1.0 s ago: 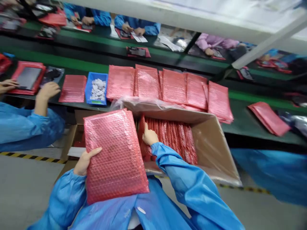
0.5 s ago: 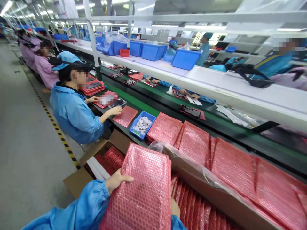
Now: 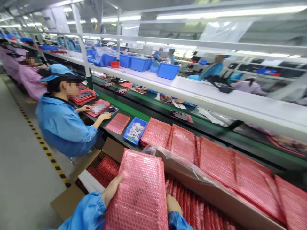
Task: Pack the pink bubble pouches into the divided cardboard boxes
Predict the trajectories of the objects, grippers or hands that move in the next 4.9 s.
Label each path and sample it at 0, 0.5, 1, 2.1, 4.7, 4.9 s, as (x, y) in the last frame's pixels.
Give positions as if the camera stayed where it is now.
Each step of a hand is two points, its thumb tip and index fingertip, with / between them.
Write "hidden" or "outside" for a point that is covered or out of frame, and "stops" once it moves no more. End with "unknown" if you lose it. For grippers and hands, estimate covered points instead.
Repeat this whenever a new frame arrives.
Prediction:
stack of pink bubble pouches: (139, 193) (138, 189) (144, 198) (136, 201) stops
pink bubble pouch: hidden hidden (156, 206) (164, 182) hidden hidden
left hand: (127, 175)/(133, 177) (129, 173)/(132, 173) (133, 181)/(131, 175) (130, 183)/(130, 176) (125, 172)/(130, 173) (125, 171)/(128, 169)

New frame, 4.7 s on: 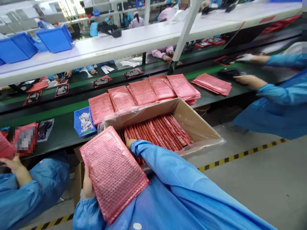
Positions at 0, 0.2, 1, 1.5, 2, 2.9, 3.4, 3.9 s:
stack of pink bubble pouches: (114, 172) (114, 171) (113, 176) (116, 176) (113, 178) (107, 188) (110, 186) (113, 178)
pink bubble pouch: hidden hidden (146, 142) (124, 140) hidden hidden hidden hidden
pink bubble pouch: hidden hidden hidden hidden hidden (133, 145) (121, 142) hidden
left hand: (92, 166)/(99, 161) (91, 166)/(96, 160) (99, 172)/(100, 169) (99, 172)/(100, 169) (88, 171)/(94, 169) (90, 179)/(89, 175) (86, 178)/(88, 176) (90, 173)/(92, 171)

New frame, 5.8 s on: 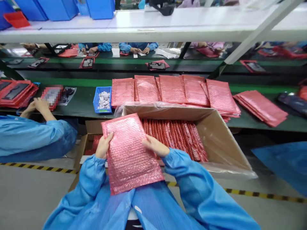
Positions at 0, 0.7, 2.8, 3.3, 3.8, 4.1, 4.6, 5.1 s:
stack of pink bubble pouches: (131, 153) (132, 135) hidden hidden hidden hidden hidden hidden
plastic-lined cardboard box: (182, 139) (179, 140) (176, 135) (176, 135) (174, 134) (173, 133) (185, 135) (192, 136)
small white desiccant packets: hidden hidden hidden hidden (105, 90) (134, 113) (131, 135) (137, 144)
left hand: (115, 133)/(116, 134) (118, 145)/(118, 147) (111, 101)/(110, 100) (106, 98)/(105, 99) (106, 89)/(106, 90) (136, 112)/(134, 112) (133, 133)/(134, 133) (142, 127)/(142, 126)

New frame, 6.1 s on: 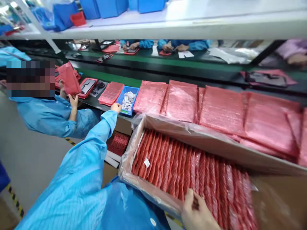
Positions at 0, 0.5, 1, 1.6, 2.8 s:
plastic-lined cardboard box: (206, 179) (192, 177) (179, 175) (212, 186) (203, 183)
small white desiccant packets: hidden (126, 105) (221, 160) (212, 188) (212, 188)
left hand: (124, 105)/(123, 107) (130, 106)/(128, 106) (214, 152)/(213, 151) (152, 140)/(148, 133) (153, 161)/(149, 147)

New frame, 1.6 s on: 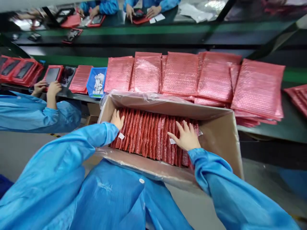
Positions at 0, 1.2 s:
left hand: (124, 117)/(120, 112) (128, 134)/(123, 124)
right hand: (168, 136)/(174, 127) (182, 139)/(185, 124)

